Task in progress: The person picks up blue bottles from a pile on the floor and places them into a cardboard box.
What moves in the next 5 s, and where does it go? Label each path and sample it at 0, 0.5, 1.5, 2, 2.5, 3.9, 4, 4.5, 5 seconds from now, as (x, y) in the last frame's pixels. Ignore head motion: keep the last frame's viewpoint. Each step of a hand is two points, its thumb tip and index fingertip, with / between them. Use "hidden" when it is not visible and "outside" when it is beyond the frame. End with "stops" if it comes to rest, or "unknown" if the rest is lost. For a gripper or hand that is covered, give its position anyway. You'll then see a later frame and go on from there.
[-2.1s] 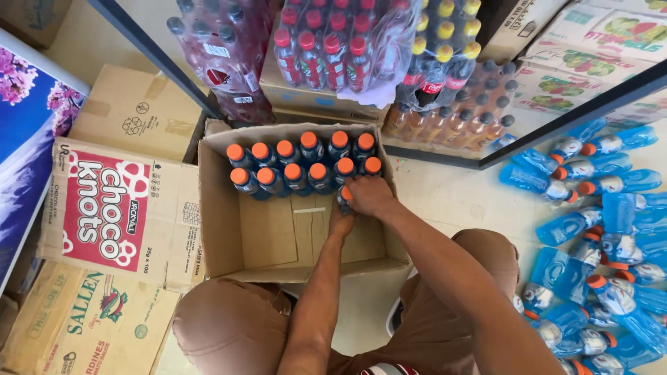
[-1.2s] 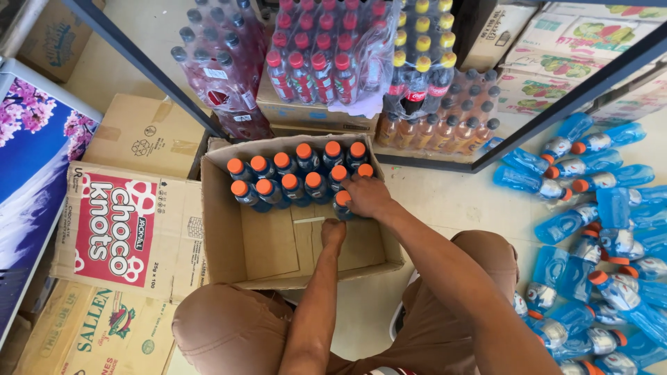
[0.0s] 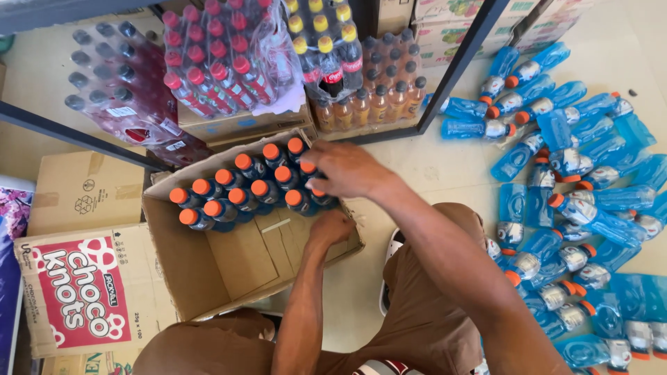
blue drink bottle with orange cap: hidden (501, 243) (467, 234) (431, 202) (397, 184) (327, 205) (323, 208) (272, 216) (275, 207)
left hand: (354, 224)/(350, 230) (432, 205)/(431, 200) (440, 234)/(436, 222) (439, 207)/(419, 188) (367, 165)/(364, 163) (326, 217)/(330, 213) (332, 220)/(328, 214) (292, 218)/(277, 221) (293, 213)/(274, 205)
right hand: (314, 191)/(305, 164) (478, 175)/(479, 157) (462, 242)/(480, 226) (437, 211)/(429, 190) (388, 198)/(376, 154) (327, 212)/(325, 196) (324, 215)/(320, 201) (270, 219)/(263, 204) (269, 211)/(264, 194)

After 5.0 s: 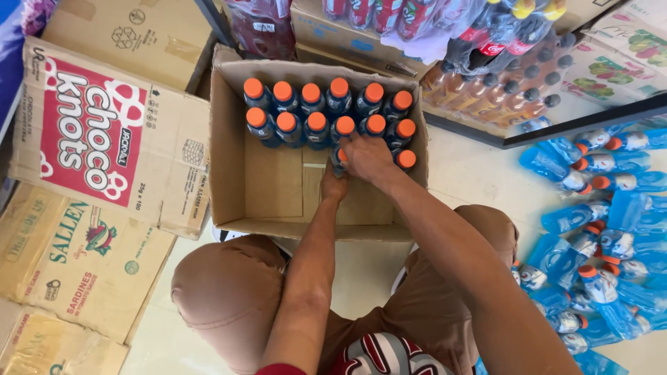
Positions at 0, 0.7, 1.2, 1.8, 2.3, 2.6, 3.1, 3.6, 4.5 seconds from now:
blue drink bottle with orange cap: (341, 161) (326, 158) (322, 161) (323, 159) (336, 169) stops
blue drink bottle with orange cap: (562, 302) (562, 302) (562, 302) (562, 302) (562, 302) (562, 302) (562, 302) (523, 291) (622, 229)
left hand: (346, 173)/(330, 156) (345, 171)/(313, 156) (341, 169)/(315, 157) (340, 171)/(323, 166) (354, 177)/(349, 197) (456, 198)/(446, 215) (523, 248)/(516, 249) (504, 273)/(492, 261) (519, 239)/(511, 219)
right hand: (344, 166)/(347, 147) (357, 167)/(360, 143) (357, 167)/(359, 144) (366, 161)/(369, 139) (433, 150)/(442, 120) (546, 204)/(557, 163) (549, 283)/(560, 277) (494, 271)/(500, 264) (551, 222)/(575, 182)

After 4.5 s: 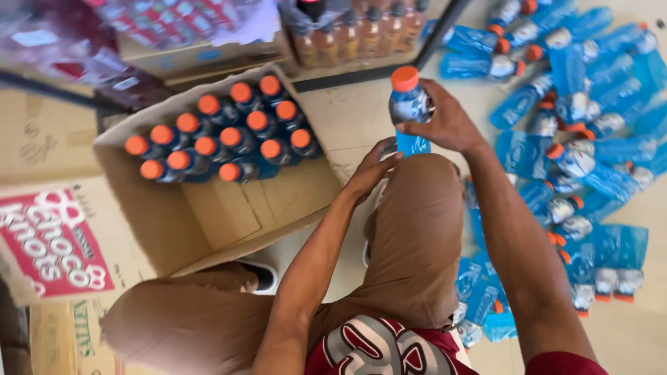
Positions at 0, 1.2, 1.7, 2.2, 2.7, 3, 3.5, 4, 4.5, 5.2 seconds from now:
blue drink bottle with orange cap: (410, 112) (175, 176) (190, 180) (202, 177) (214, 172) (216, 171) (219, 180) stops
left hand: (400, 156)/(398, 140) (217, 180)/(208, 180) (224, 173)/(207, 166) (231, 169)/(204, 169) (243, 170)/(222, 169) (248, 172)/(229, 173) (263, 163)/(269, 168) (272, 164)/(279, 164) (264, 163)/(264, 185) (386, 175)/(383, 173)
right hand: (402, 130)/(412, 82) (166, 187)/(151, 164) (208, 182)/(195, 163) (227, 176)/(211, 155) (230, 174)/(215, 151) (228, 174)/(219, 151) (234, 174)/(215, 143) (243, 159)/(224, 134) (203, 126)/(199, 100) (364, 153)/(360, 106)

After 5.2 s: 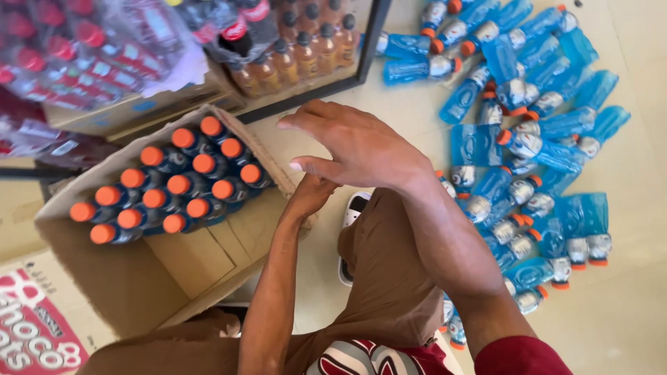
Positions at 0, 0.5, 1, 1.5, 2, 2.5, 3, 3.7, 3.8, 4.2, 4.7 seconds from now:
blue drink bottle with orange cap: (463, 158) (471, 143) (410, 152) (371, 155) (354, 141) (185, 189) (119, 247) (143, 228) (142, 228) (143, 228) (134, 240)
left hand: (343, 178)/(342, 177) (374, 166)/(375, 165) (383, 175)/(368, 168) (356, 158)/(330, 159) (318, 140)/(324, 143) (187, 198)/(204, 186) (145, 251)/(149, 235) (156, 235)/(169, 222) (155, 235)/(168, 221) (164, 235)/(174, 222) (166, 229)/(176, 223)
right hand: (299, 166)/(286, 121) (456, 146)/(480, 127) (409, 178)/(424, 157) (393, 177)/(393, 154) (376, 146)/(376, 110) (196, 196)/(160, 153) (101, 263)/(61, 249) (139, 234)/(115, 222) (139, 233)/(115, 222) (142, 231)/(116, 221) (123, 221)/(100, 206)

